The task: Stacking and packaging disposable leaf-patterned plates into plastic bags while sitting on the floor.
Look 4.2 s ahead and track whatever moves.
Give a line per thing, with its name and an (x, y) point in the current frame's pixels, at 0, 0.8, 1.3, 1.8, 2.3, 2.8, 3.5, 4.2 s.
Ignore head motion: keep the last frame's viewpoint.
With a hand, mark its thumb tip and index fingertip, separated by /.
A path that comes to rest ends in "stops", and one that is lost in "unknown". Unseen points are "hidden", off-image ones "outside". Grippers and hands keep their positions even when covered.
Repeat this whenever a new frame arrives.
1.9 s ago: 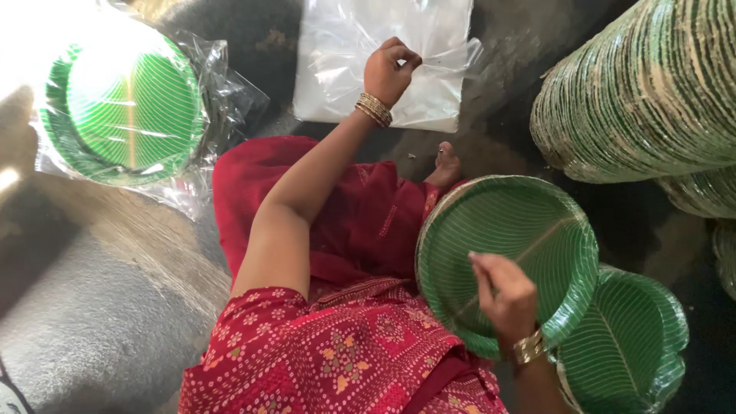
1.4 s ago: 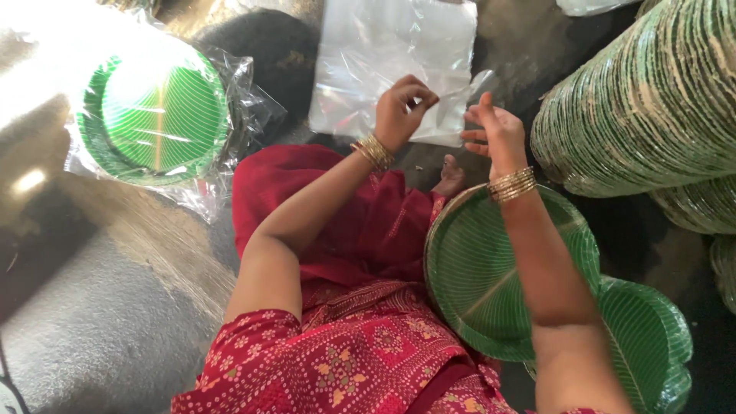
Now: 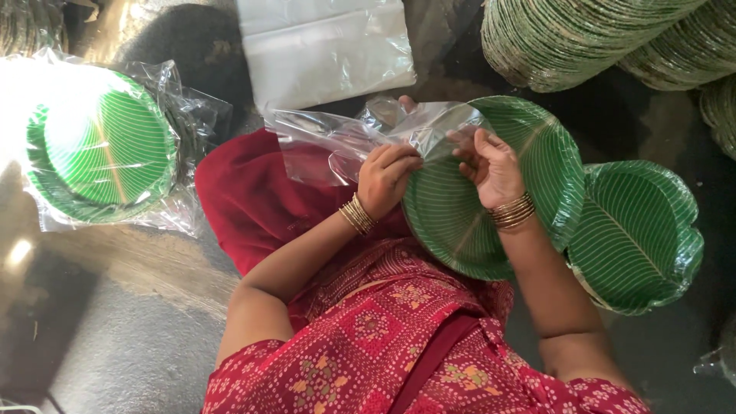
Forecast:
clear plastic bag: (368, 138) (383, 137) (377, 138) (378, 140) (383, 133) (409, 115) (472, 72) (504, 114)
left hand: (411, 167)/(419, 163) (416, 171)/(420, 166) (419, 178)/(415, 174) (451, 179)/(438, 147) (449, 161)/(438, 162) (438, 149)/(452, 141) (429, 62)/(427, 48) (414, 112)/(443, 96)
right hand: (480, 132)/(468, 131) (483, 136)/(480, 140) (481, 146)/(481, 151) (468, 163)/(477, 163) (469, 156)/(488, 157) (489, 148)/(472, 128) (514, 150)/(495, 121) (575, 174)/(569, 151)

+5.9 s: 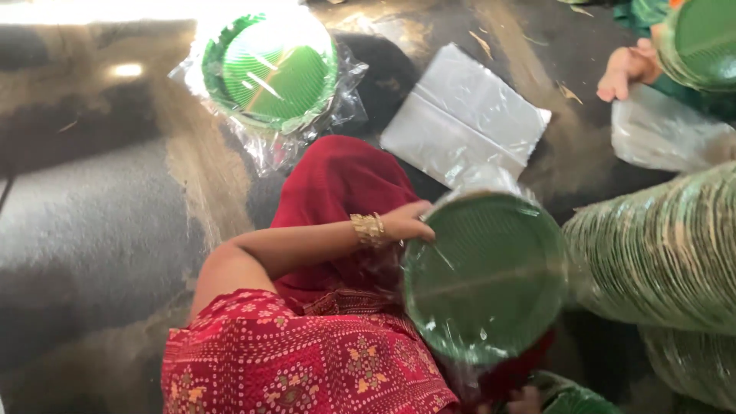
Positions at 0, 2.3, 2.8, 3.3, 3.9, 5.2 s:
stack of round green plates: (485, 276) (316, 40) stops
clear plastic bag: (483, 270) (320, 51) stops
round green leaf-patterned plate: hidden hidden (628, 327) (622, 333) (535, 373) hidden
round green leaf-patterned plate: hidden hidden (631, 321) (622, 323) (545, 261) hidden
stack of green plates with bent rims: outside outside outside outside outside (539, 347)
left hand: (431, 236)/(434, 222) (396, 151)/(397, 127) (554, 401)/(624, 329) (551, 325)/(591, 297) (473, 225)/(496, 199) (506, 293)/(517, 278)

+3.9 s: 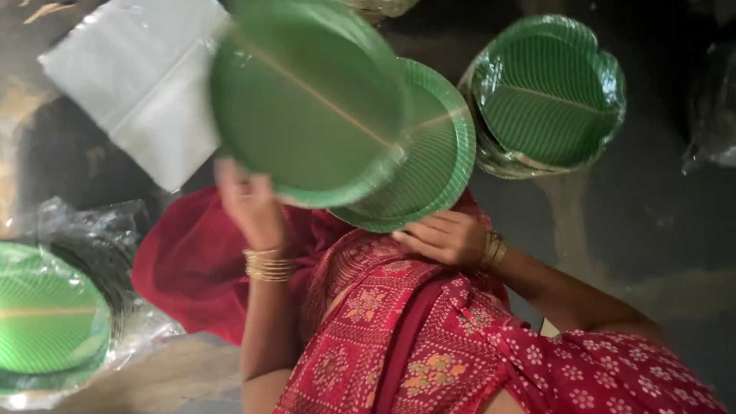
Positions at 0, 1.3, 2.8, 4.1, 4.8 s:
stack of green plates with bent rims: (549, 94) (399, 134) (428, 141) (434, 135) (437, 135)
left hand: (254, 182)/(224, 153) (331, 162)/(325, 136) (358, 177)/(339, 155) (359, 159)/(353, 166) (381, 185)/(368, 192)
right hand: (415, 237)/(403, 228) (390, 218)/(381, 211) (362, 138)/(352, 100) (383, 106)/(386, 71) (385, 112)/(380, 81)

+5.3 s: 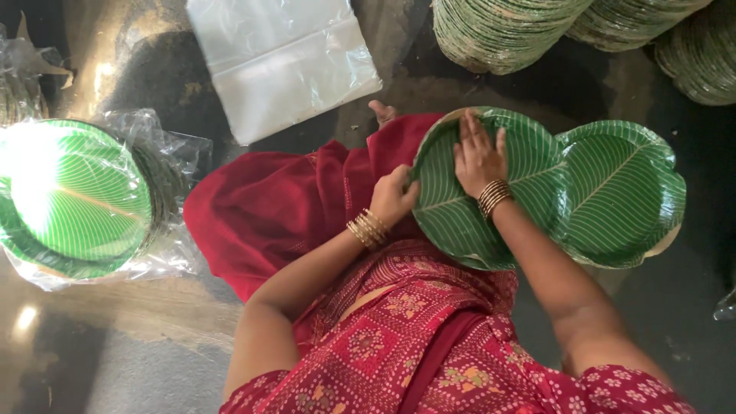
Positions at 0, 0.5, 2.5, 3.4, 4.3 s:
stack of green plates with bent rims: (490, 187) (486, 190) (439, 185) stops
left hand: (416, 182)/(411, 172) (413, 171)/(408, 153) (371, 189)/(366, 165) stops
right hand: (455, 147)/(462, 117) (443, 161)/(442, 135) outside outside outside

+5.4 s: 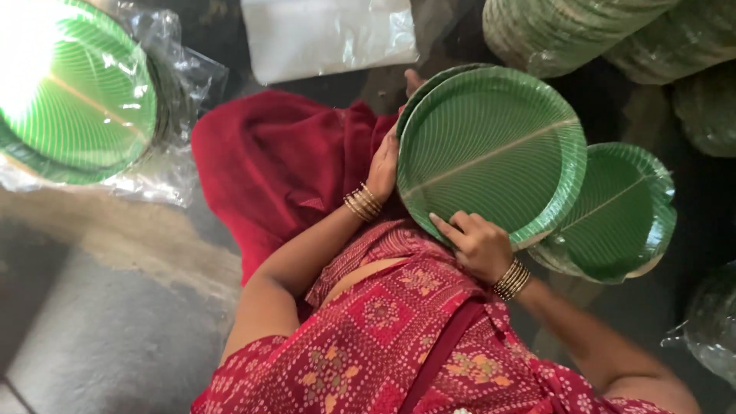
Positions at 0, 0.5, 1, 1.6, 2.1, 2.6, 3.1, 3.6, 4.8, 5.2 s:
round green leaf-patterned plate: (492, 158) (492, 166) (490, 170) (496, 166) (489, 172) (485, 177) (474, 173) (465, 149) (525, 151) (525, 151)
stack of green plates with bent rims: (481, 158) (486, 170) (487, 173) (491, 170) (487, 174) (483, 179) (471, 176) (463, 152) (524, 153) (524, 153)
clear plastic bag: (329, 34) (329, 34) (329, 34) (329, 34) (329, 34) (329, 34) (329, 34) (329, 34) (431, 27) (425, 86)
left hand: (394, 137)/(403, 116) (423, 163)/(418, 129) (419, 164)/(414, 127) (431, 167)/(423, 127) (430, 145)/(420, 130) (422, 166)/(416, 134) (413, 169)/(404, 136) (363, 42)/(365, 46) (458, 108)/(459, 105) (456, 157)/(456, 150)
right hand: (455, 237)/(432, 217) (431, 251)/(424, 212) (505, 270)/(510, 274) (435, 226)/(424, 196) (432, 153)/(437, 113) (522, 212)/(546, 195) (432, 231)/(414, 215) (438, 218)/(431, 201) (491, 141)/(479, 119) (502, 157)/(497, 154)

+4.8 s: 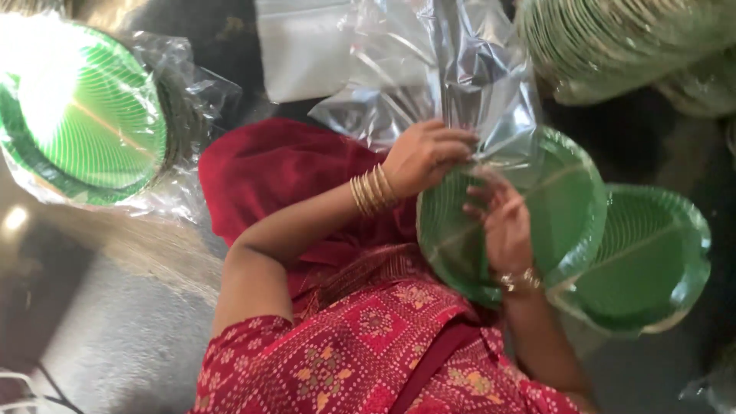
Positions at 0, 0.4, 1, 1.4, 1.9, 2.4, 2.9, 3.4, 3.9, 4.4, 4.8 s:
clear plastic bag: (443, 80) (441, 135) (436, 153) (431, 160) (432, 160) (433, 159) (433, 155) (428, 157) (476, 143) (512, 88) (521, 115)
left hand: (466, 162)/(467, 159) (462, 208)/(463, 201) (481, 204)/(481, 174) (492, 210)/(506, 174) (494, 209)/(503, 173) (499, 226)/(508, 196) (504, 216)/(501, 190) (487, 208)/(487, 200) (476, 135)/(471, 128) (465, 71)/(467, 58) (451, 114)/(486, 87)
right hand: (498, 196)/(489, 171) (513, 208)/(508, 205) (522, 206)/(517, 202) (522, 210)/(526, 201) (514, 214)/(529, 197) (516, 218)/(535, 204) (513, 221)/(537, 208) (509, 209)/(521, 216) (523, 194)/(516, 168) (597, 159)/(573, 107) (611, 200)/(604, 159)

